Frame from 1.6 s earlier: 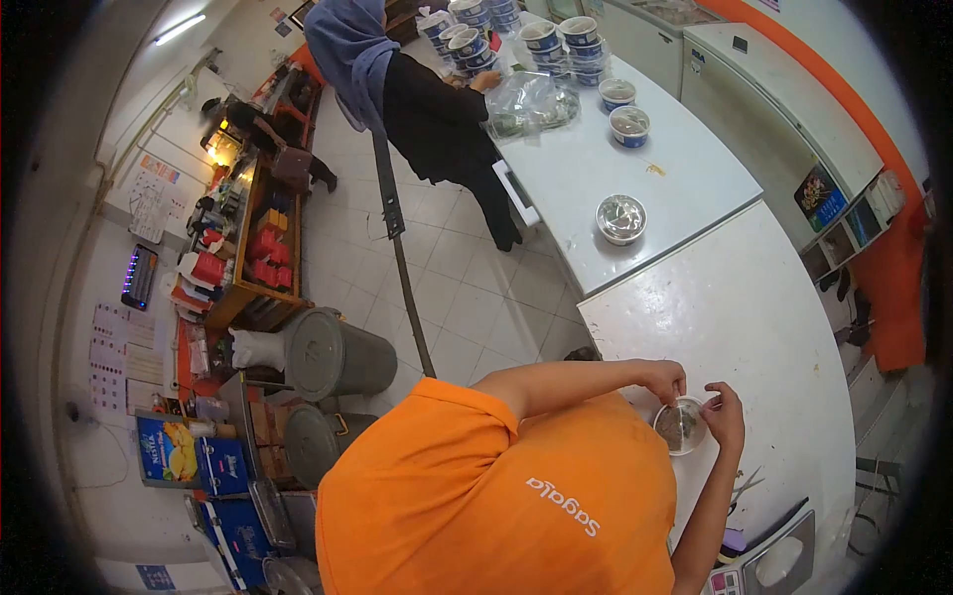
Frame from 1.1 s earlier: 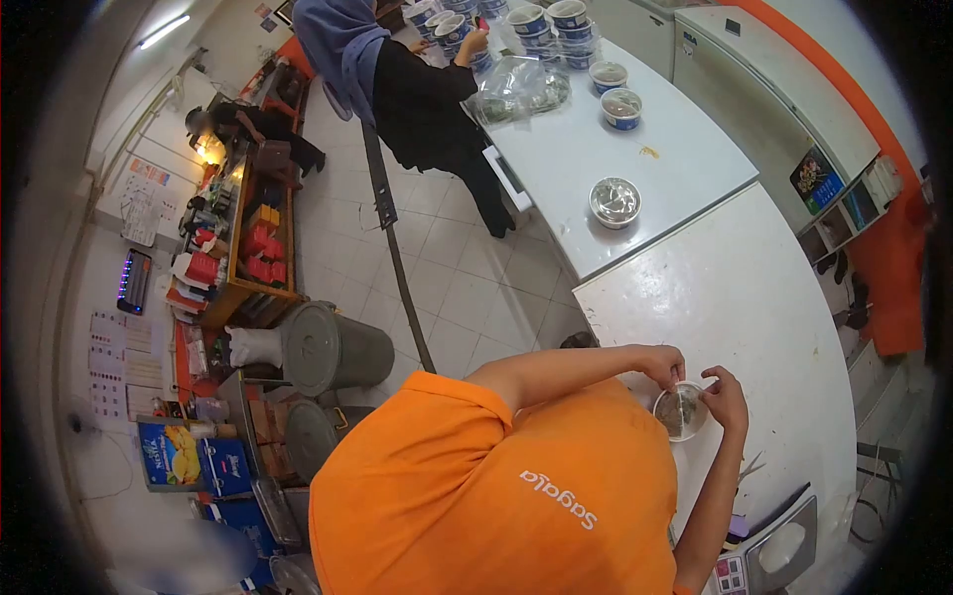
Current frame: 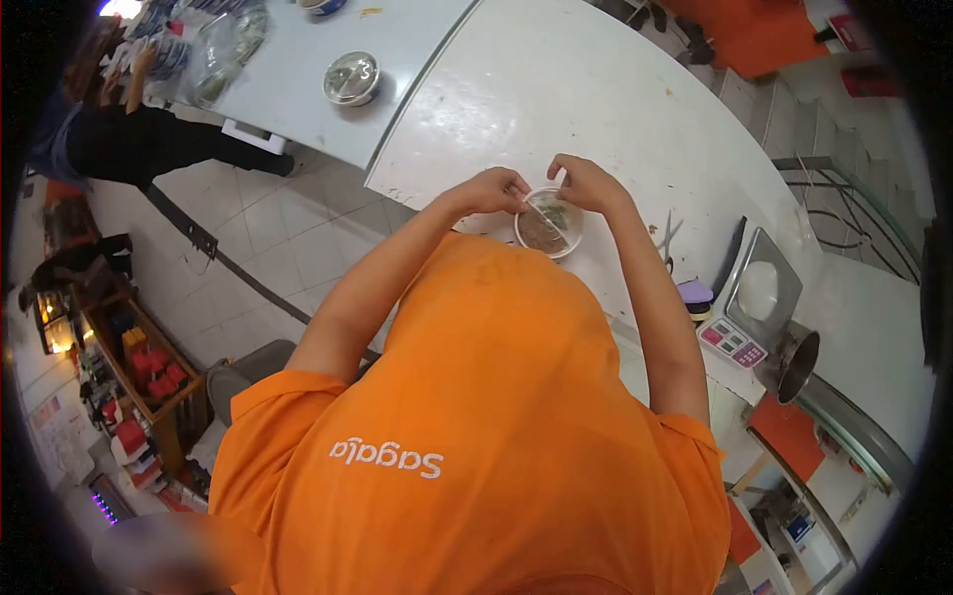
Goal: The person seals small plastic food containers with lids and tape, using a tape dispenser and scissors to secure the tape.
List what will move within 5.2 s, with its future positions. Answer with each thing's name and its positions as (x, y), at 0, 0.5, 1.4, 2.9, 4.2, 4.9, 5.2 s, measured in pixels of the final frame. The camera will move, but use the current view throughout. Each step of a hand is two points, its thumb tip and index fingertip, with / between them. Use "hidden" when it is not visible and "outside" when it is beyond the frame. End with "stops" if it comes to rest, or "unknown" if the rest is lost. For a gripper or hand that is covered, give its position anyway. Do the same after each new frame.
right hand: (561, 195)/(555, 176) (558, 196)/(559, 175) (557, 193)/(560, 173) (580, 201)/(574, 179) (557, 188)/(553, 161) stops

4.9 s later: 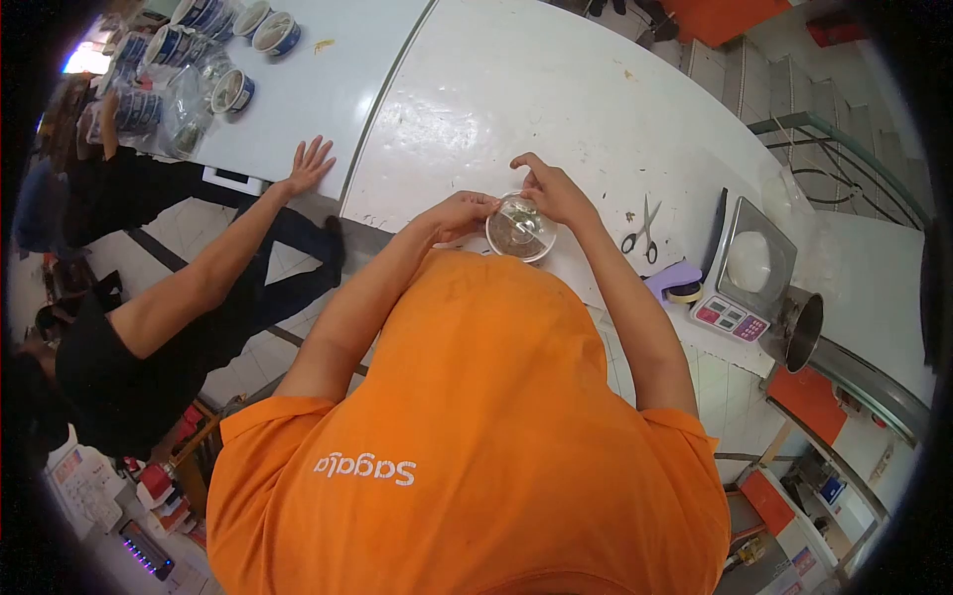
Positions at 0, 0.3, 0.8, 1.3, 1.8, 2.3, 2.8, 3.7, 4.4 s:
left hand: (498, 202)/(504, 211) (499, 206)/(504, 215) (504, 210)/(508, 220) (503, 206)/(511, 216) (503, 204)/(511, 214) (505, 205)/(509, 218) (514, 209)/(504, 209) stops
right hand: (525, 196)/(517, 169) (520, 194)/(515, 171) (527, 200)/(523, 177) (516, 200)/(523, 175) (518, 199)/(523, 175) (521, 200)/(525, 177) (524, 198)/(523, 176) (544, 186)/(523, 174) (541, 187)/(531, 169)

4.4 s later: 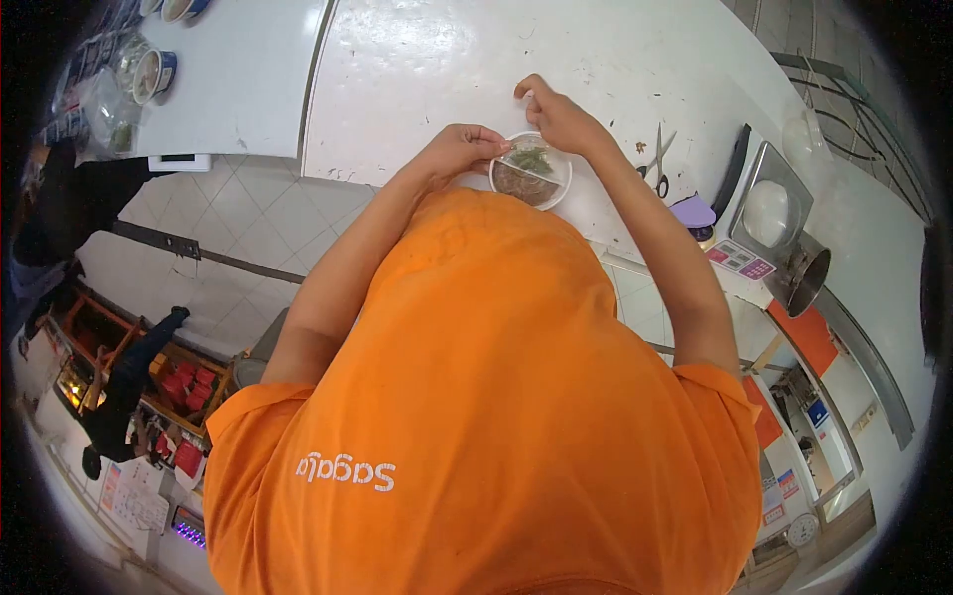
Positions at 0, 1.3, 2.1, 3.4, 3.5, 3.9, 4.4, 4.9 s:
left hand: (508, 147)/(506, 148) (511, 138)/(506, 124) (489, 164)/(483, 143) (504, 135)/(495, 127) (503, 136)/(493, 122) (488, 171)/(481, 149) (540, 176)/(529, 134) (544, 178)/(553, 135)
right hand: (537, 118)/(524, 97) (563, 177)/(579, 156) (553, 178)/(573, 151) (545, 136)/(559, 118) (549, 139)/(566, 119) (557, 176)/(574, 151) (576, 210)/(597, 180) (678, 262)/(690, 263)

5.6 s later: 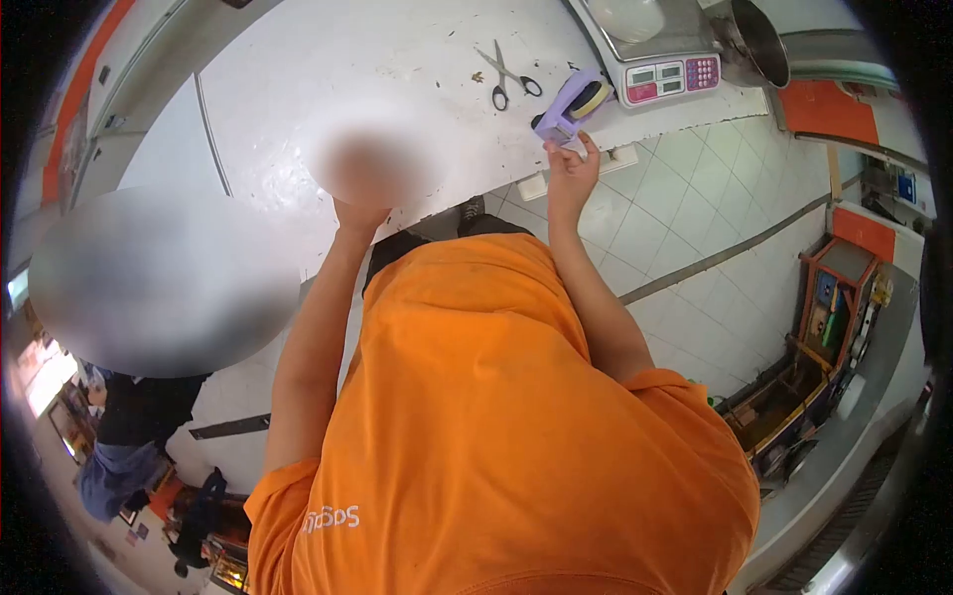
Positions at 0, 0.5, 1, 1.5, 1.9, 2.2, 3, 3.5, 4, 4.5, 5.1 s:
left hand: (401, 164)/(375, 132) (401, 165)/(376, 131) (388, 195)/(379, 151) (385, 196)/(371, 149) (383, 195)/(362, 149) (382, 197)/(362, 149) (384, 197)/(362, 149) (381, 195)/(362, 149) (382, 194)/(363, 149) (385, 195)/(367, 146) (396, 174)/(375, 145)
right hand: (550, 146)/(578, 134) (554, 140)/(589, 134) (545, 167)/(577, 148) (405, 175)/(388, 126) (395, 173)/(387, 130) (396, 174)/(388, 128) (390, 178)/(393, 134) (388, 179)/(396, 136) (401, 176)/(385, 142) (400, 175)/(380, 139) (515, 145)/(515, 117)

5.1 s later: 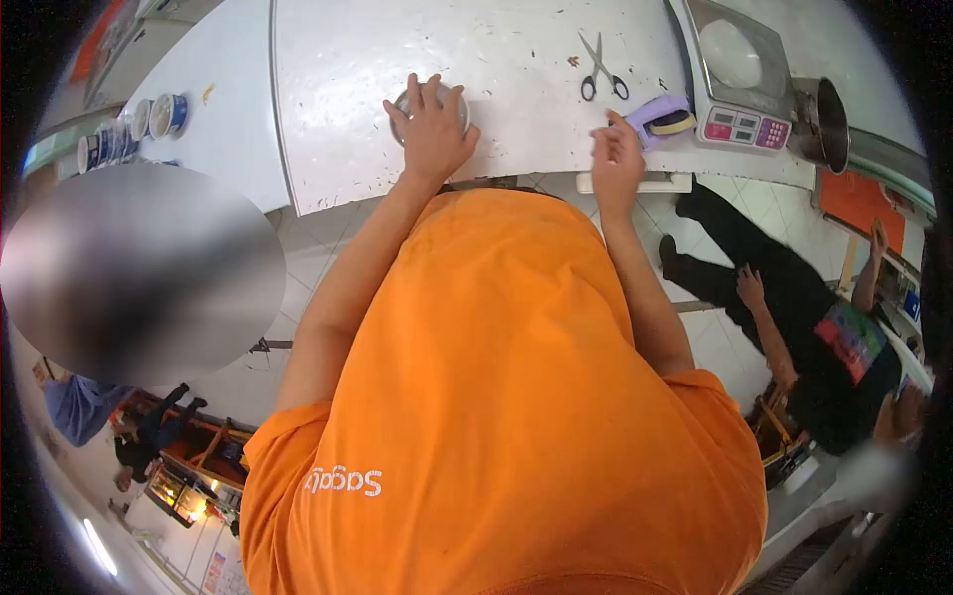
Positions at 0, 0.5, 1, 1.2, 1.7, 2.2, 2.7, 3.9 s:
left hand: (470, 125)/(458, 89) (470, 123)/(458, 89) (470, 124)/(459, 89) (469, 125)/(460, 89) (468, 125)/(460, 89) (481, 124)/(461, 82) (509, 161)/(507, 140) (466, 155)/(465, 155)
right hand: (599, 138)/(608, 112) (629, 140)/(690, 147) (654, 137)/(672, 145) (659, 141)/(675, 144) (632, 156)/(666, 157) (636, 180)/(666, 183) (527, 158)/(522, 95) (488, 156)/(484, 100)

